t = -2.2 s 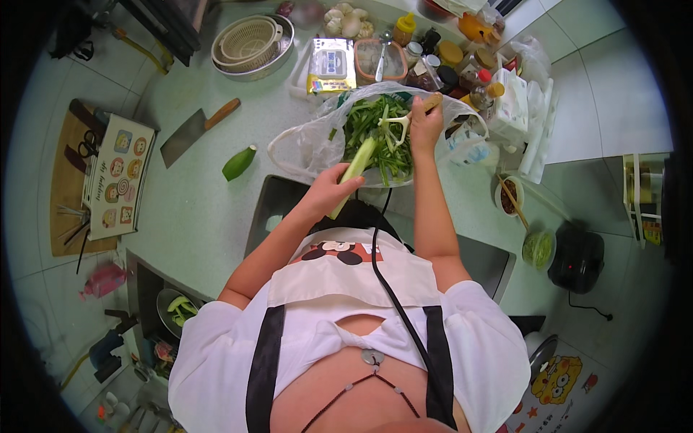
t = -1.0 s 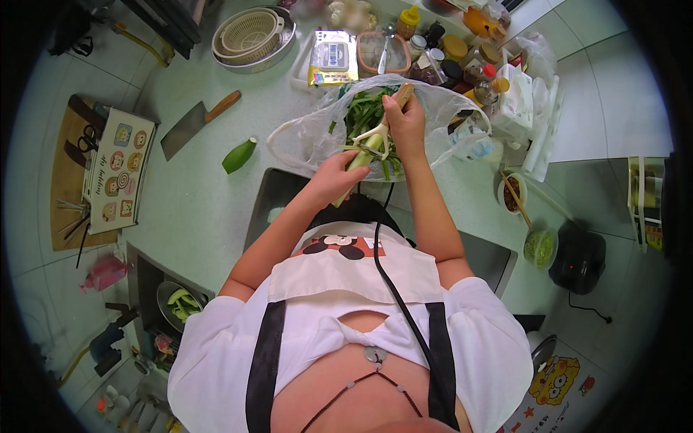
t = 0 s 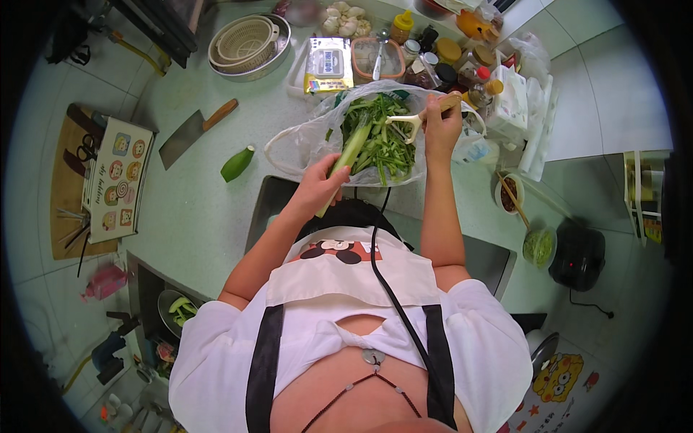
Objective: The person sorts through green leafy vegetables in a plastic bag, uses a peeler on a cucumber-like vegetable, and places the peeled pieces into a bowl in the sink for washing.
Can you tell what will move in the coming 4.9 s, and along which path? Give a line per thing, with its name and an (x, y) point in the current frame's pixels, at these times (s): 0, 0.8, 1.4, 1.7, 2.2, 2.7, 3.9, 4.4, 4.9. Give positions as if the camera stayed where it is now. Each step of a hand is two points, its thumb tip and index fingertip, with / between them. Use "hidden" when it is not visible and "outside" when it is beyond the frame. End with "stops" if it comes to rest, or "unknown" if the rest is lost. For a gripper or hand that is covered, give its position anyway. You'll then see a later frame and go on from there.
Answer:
Y-shaped peeler with wooden handle: (424, 114) (408, 111) (405, 114) (411, 113) (413, 110) (415, 112) (384, 117) (407, 108) (411, 109)
left hand: (348, 170)/(348, 160) (351, 183)/(348, 160) (350, 185)/(347, 164) (352, 184)/(348, 163) (344, 168)/(351, 164) (343, 153)/(355, 146) (348, 155)/(357, 147) (343, 163)/(349, 148) (350, 170)/(350, 155)
right hand: (432, 98)/(432, 103) (412, 93)/(417, 97) (404, 96)/(413, 97) (415, 95)/(417, 99) (417, 95)/(424, 97) (419, 94)/(422, 101) (384, 97)/(387, 101) (410, 93)/(417, 98) (413, 92)/(420, 97)

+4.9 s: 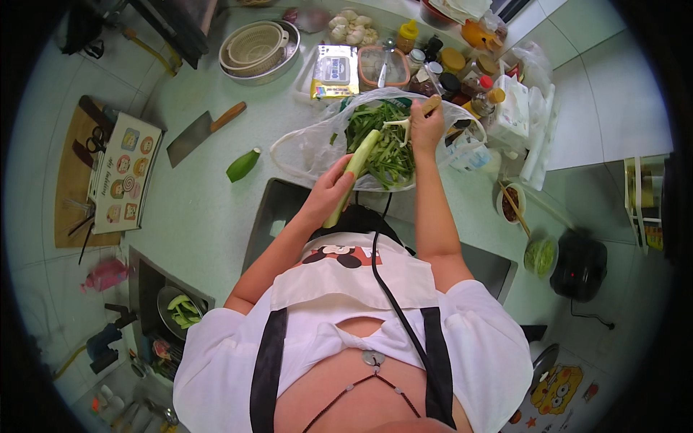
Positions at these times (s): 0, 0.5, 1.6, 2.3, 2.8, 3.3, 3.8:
long peeled green gourd piece: (351, 176) (350, 163) (354, 166) (351, 170) (343, 169) (349, 171) (352, 170)
Y-shaped peeler with wooden handle: (414, 117) (417, 120) (417, 116) (388, 130) (417, 115) (413, 115) (406, 119)
left hand: (352, 174)/(353, 160) (342, 157)/(361, 156) (344, 180)/(355, 163) (345, 168)/(360, 157) (329, 176)/(344, 164) (342, 179)/(348, 165) (346, 180)/(349, 166)
right hand: (416, 100)/(423, 106) (421, 103)/(426, 112) (420, 102)/(427, 108) (392, 112)/(395, 116) (421, 99)/(425, 106) (417, 99)/(421, 104) (406, 103)/(416, 108)

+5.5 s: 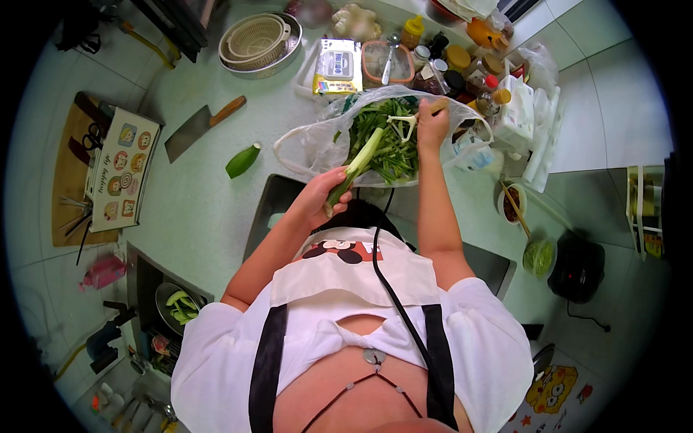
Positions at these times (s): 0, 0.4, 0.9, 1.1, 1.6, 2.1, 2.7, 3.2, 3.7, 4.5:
long peeled green gourd piece: (354, 169) (352, 167) (351, 166) (348, 161) (362, 151) (369, 140) (351, 162) (344, 196) (346, 173) (357, 171)
Y-shaped peeler with wooden handle: (419, 116) (405, 117) (401, 120) (423, 116) (421, 121) (418, 128) (412, 132) (409, 125) (410, 127) (393, 132)
left hand: (345, 172)/(357, 169) (344, 170)/(356, 166) (348, 180)/(346, 156) (342, 183)/(341, 157) (348, 162)/(358, 146) (376, 156)/(376, 126) (347, 131)/(372, 137) (347, 166)/(365, 171) (347, 155)/(364, 166) (358, 162)/(367, 155)
right hand: (421, 99)/(427, 106) (410, 98)/(416, 104) (406, 100)/(411, 105) (426, 98)/(433, 104) (423, 103)/(425, 109) (419, 112)/(422, 117) (410, 116)/(420, 112) (413, 110)/(417, 118) (418, 110)/(419, 117) (396, 109)/(400, 115)

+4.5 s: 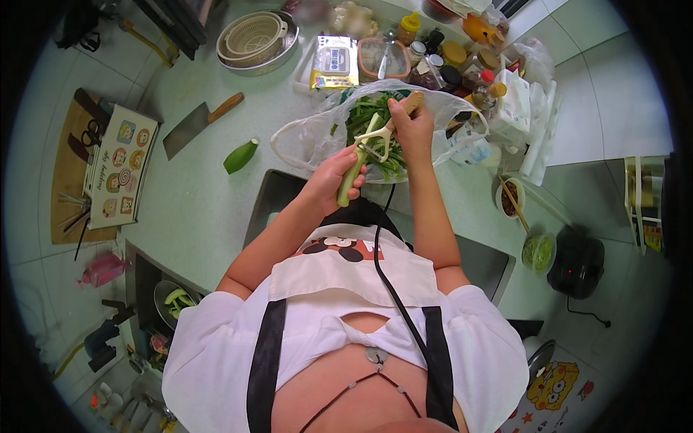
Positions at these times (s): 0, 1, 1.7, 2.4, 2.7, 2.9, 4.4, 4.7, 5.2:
Y-shaped peeler with wooden handle: (391, 126) (417, 108) (398, 111) (415, 109) (411, 115) (389, 123) (400, 120) stops
left hand: (356, 155)/(365, 149) (345, 161)/(354, 149) (359, 155)/(366, 145) (343, 151)/(352, 152) (348, 151)/(359, 153) (353, 152)/(364, 145) (348, 149)/(360, 145) (353, 152)/(362, 144) (347, 148)/(359, 146)
right hand: (393, 103)/(397, 109) (423, 92)/(425, 96) (399, 92)/(400, 98) (420, 91)/(423, 99) (415, 96)/(418, 103) (393, 100)/(397, 106) (408, 100)/(407, 105) stops

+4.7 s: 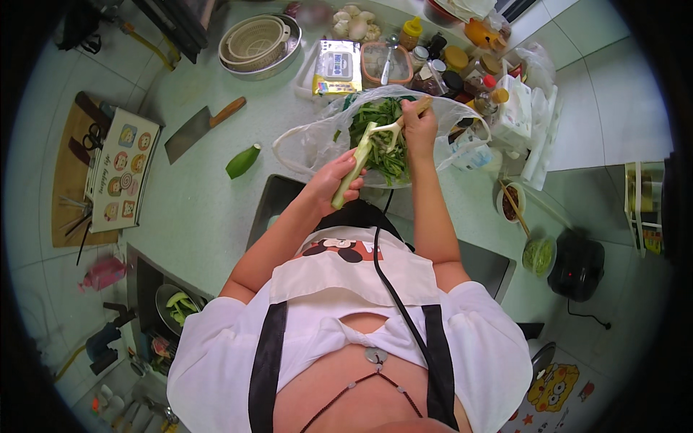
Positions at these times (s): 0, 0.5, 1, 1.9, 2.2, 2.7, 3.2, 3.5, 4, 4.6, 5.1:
long peeled green gourd piece: (354, 166) (352, 162) (360, 160) (359, 165) (357, 169) (356, 143) (344, 160) (326, 165) (231, 221) (175, 299) (175, 299)
Y-shaped peeler with wooden handle: (402, 121) (405, 124) (391, 127) (421, 117) (416, 119) (418, 117) (404, 118) (401, 117) (260, 177) (200, 234) (310, 191)
left hand: (356, 159)/(365, 151) (350, 154)/(362, 152) (359, 151)/(369, 149) (356, 158)/(368, 152) (358, 161)/(368, 152) (357, 163)/(353, 131) (354, 163)/(345, 146) (332, 177)/(318, 159) (222, 238)/(214, 228) (181, 298)/(178, 296) (229, 203)/(216, 191)
right hand: (406, 103)/(408, 109) (412, 103)/(413, 110) (395, 104)/(398, 110) (425, 99)/(429, 107) (419, 101)/(422, 109) (424, 99)/(426, 106) (406, 99)/(410, 104) (405, 97)/(408, 100) (254, 154)/(258, 157) (187, 217)/(191, 217) (312, 168)/(314, 170)

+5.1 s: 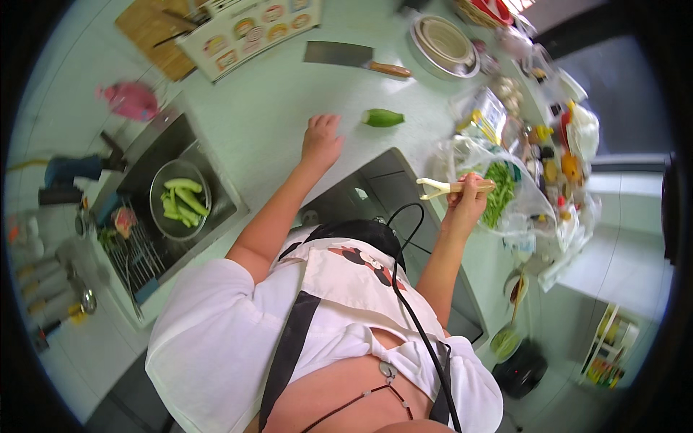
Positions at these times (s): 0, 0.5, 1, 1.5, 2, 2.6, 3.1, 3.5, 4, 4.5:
Y-shaped peeler with wooden handle: (455, 187) (504, 209) (518, 203) (528, 202) (523, 195) (505, 181) (518, 189) (521, 195) (512, 186) (520, 190)
short green gourd end piece: (383, 118) (378, 109) (498, 172) (495, 190) (494, 191) (490, 186) (496, 181) (487, 181) (482, 186) (487, 182)
left hand: (341, 138)/(339, 119) (374, 120)/(370, 103) (480, 150)/(494, 165) (487, 172)/(494, 185) (488, 172)/(494, 185) (485, 170)/(490, 181) (487, 166)/(494, 179) (481, 164)/(488, 175) stops
right hand: (473, 175)/(470, 177) (521, 202)/(517, 204) (534, 198)/(529, 200) (543, 194)/(538, 197) (539, 184)/(534, 184) (518, 168)/(514, 171) (527, 183)/(525, 190) (536, 186)/(531, 189) (528, 173)/(523, 176) (533, 182)/(529, 185)

